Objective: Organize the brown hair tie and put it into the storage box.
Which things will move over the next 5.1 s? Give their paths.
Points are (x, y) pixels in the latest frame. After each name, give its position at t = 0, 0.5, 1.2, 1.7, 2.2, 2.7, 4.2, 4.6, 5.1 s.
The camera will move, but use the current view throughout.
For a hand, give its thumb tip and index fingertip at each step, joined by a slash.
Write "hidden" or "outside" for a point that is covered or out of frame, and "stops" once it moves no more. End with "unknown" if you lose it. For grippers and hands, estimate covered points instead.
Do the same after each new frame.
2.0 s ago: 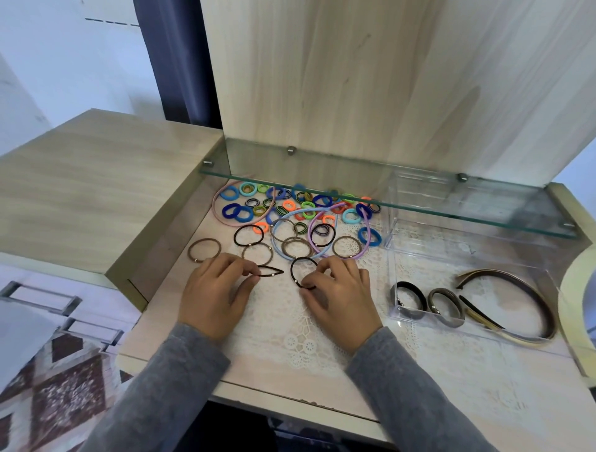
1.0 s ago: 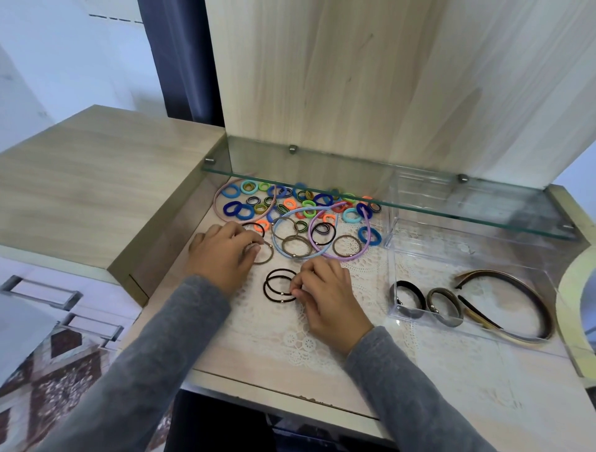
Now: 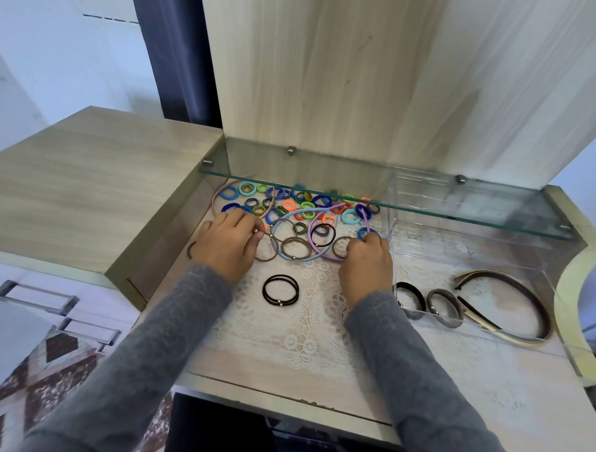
brown hair tie with gold bead: (264, 247) (277, 281) (281, 286) (281, 286) hidden hidden hidden hidden hidden
black hair tie with gold bead: (244, 238) (244, 238) (244, 238) (244, 238) (247, 243) (282, 281) hidden hidden hidden
brown hair tie with gold bead: (345, 247) (345, 247) (341, 243) (297, 255) (278, 284) (281, 287) hidden hidden hidden
bundle of black and brown hair ties: hidden hidden hidden hidden hidden (281, 289) (280, 296) (296, 270) (298, 269)
left hand: (257, 233)/(258, 232) (263, 284)/(266, 283) (247, 268)/(248, 259) (237, 247)/(237, 243) (235, 250)/(236, 248) (261, 284)/(263, 283) (239, 269)/(241, 249) (257, 262)/(263, 255) (270, 244)/(299, 257)
right hand: (362, 259)/(355, 251) (357, 248)/(353, 247) (350, 248)/(348, 242) (306, 265)/(305, 263) (283, 292)/(285, 290) (310, 283)/(304, 282) (289, 299)/(286, 290) (301, 281)/(306, 278) (299, 283)/(301, 281)

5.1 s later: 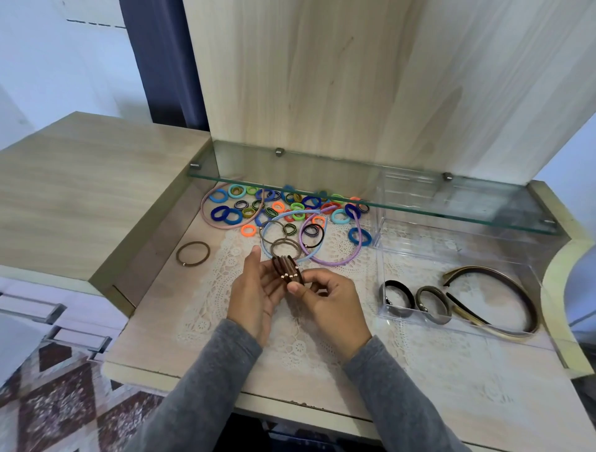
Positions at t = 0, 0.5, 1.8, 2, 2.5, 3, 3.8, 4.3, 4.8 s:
bundle of black and brown hair ties: (287, 270) (294, 275) (286, 278) (286, 276) (290, 269) (338, 254) (399, 259) (394, 263) (393, 265)
left hand: (258, 246)/(288, 258) (283, 262)/(304, 263) (283, 264)/(301, 255) (286, 258)/(301, 253) (288, 248)/(305, 242) (335, 238)/(326, 249) (392, 243)/(377, 243) (390, 255)/(357, 217) (387, 255)/(351, 210)
right hand: (287, 285)/(289, 282) (293, 289)/(292, 289) (294, 280)/(292, 274) (294, 283)/(292, 275) (286, 291)/(287, 278) (345, 268)/(345, 261) (419, 282)/(416, 277) (418, 292)/(407, 282) (409, 270)/(392, 265)

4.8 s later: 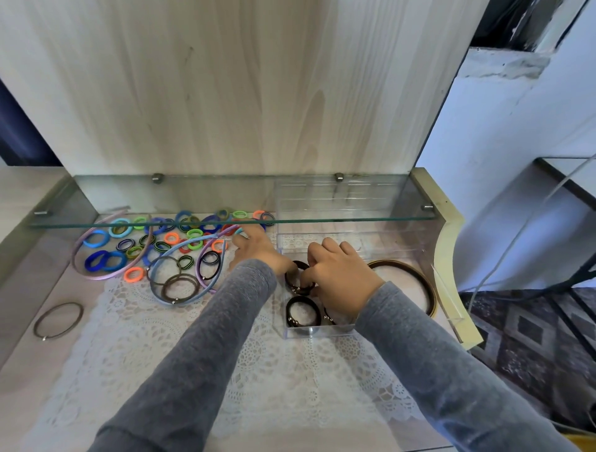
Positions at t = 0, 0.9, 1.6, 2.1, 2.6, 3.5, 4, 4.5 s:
brown hair tie with gold bead: (58, 321) (58, 321) (58, 321) (58, 321) (58, 321) (58, 320) (83, 317) (70, 319)
brown hair tie with gold bead: (180, 288) (180, 288) (180, 288) (180, 288) (180, 288) (174, 291) (142, 333) (142, 334)
left hand: (293, 269)/(251, 228) (275, 268)/(284, 261) (293, 274)/(290, 268) (243, 290)/(245, 263) (131, 309)/(118, 284) (58, 337)/(62, 332) (67, 343)/(69, 321) (70, 341)/(70, 336)
right hand: (311, 282)/(296, 279) (333, 266)/(315, 268) (326, 275)/(315, 274) (323, 267)/(312, 262) (199, 298)/(197, 286) (177, 303)/(173, 299) (153, 339)/(147, 332) (208, 282)/(213, 280)

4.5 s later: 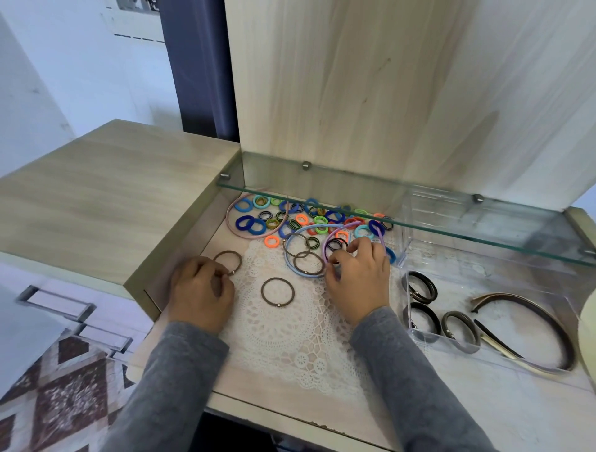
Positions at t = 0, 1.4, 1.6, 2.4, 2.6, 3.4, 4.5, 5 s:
brown hair tie with gold bead: (226, 263) (276, 290) hidden hidden hidden hidden hidden hidden
black hair tie with gold bead: (336, 250) (281, 275) (274, 283) (275, 288) (275, 288) hidden hidden hidden
grey-brown hair tie: (297, 246) (297, 246) (297, 246) (298, 244) (299, 241) (276, 284) hidden hidden
brown hair tie with gold bead: (308, 263) (308, 263) (308, 263) (308, 263) (308, 263) (301, 254) (274, 286) hidden
left hand: (222, 280)/(223, 276) (247, 284)/(255, 276) (251, 257)/(256, 250) (279, 242)/(288, 239) (275, 247)/(284, 243) (258, 292)/(260, 289) (244, 278)/(237, 247) (244, 282)/(238, 250)
right hand: (334, 266)/(337, 265) (287, 285)/(282, 283) (279, 292)/(277, 290) (319, 259)/(315, 257) (314, 265)/(311, 260) (309, 267)/(309, 264) (280, 302)/(278, 286) (297, 303)/(292, 300)

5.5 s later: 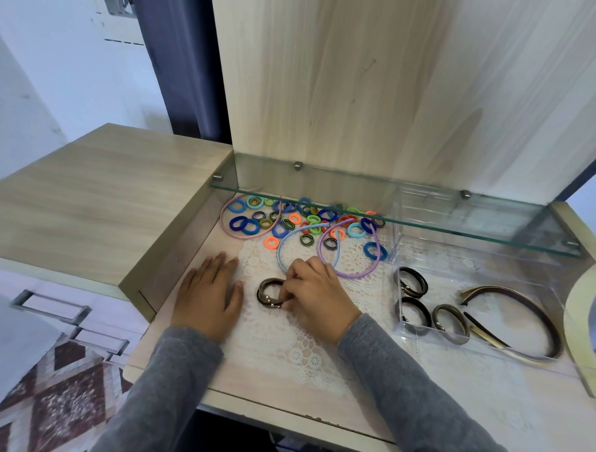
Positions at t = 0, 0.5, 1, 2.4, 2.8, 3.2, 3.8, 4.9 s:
bundle of mostly brown hair ties: (272, 293) (291, 276) (308, 269) (310, 270) (310, 271) (307, 273) (312, 277) (307, 273)
left hand: (240, 283)/(235, 258) (257, 287)/(269, 282) (291, 259)/(307, 258) (309, 262)/(327, 253) (313, 260)/(327, 251) (312, 258)/(319, 250) (311, 266)/(325, 257) (314, 260)/(320, 251)
right hand: (281, 300)/(280, 295) (298, 281)/(299, 278) (310, 285)/(314, 280) (314, 286)/(314, 280) (321, 281)/(319, 280) (318, 284)/(315, 279) (327, 276)/(325, 274) (323, 282)/(320, 278)

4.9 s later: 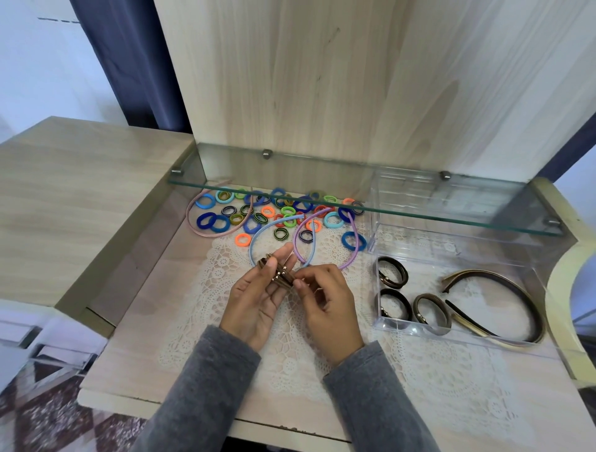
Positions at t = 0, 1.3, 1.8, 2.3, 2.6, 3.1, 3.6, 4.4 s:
bundle of mostly brown hair ties: (277, 273) (288, 275) (364, 287) (432, 265) (428, 269) (428, 274) (424, 276) (431, 279)
left hand: (280, 260)/(291, 248) (256, 246)/(300, 251) (368, 290)/(359, 296) (421, 245)/(398, 251) (415, 248)/(397, 251) (416, 247)/(401, 250) (405, 262)/(396, 262) (428, 262)/(421, 248)
right hand: (297, 280)/(293, 276) (300, 289)/(298, 283) (388, 301)/(379, 304) (454, 282)/(447, 285) (443, 293)/(439, 291) (434, 303)/(435, 295) (439, 282)/(422, 277) (450, 284)/(438, 287)

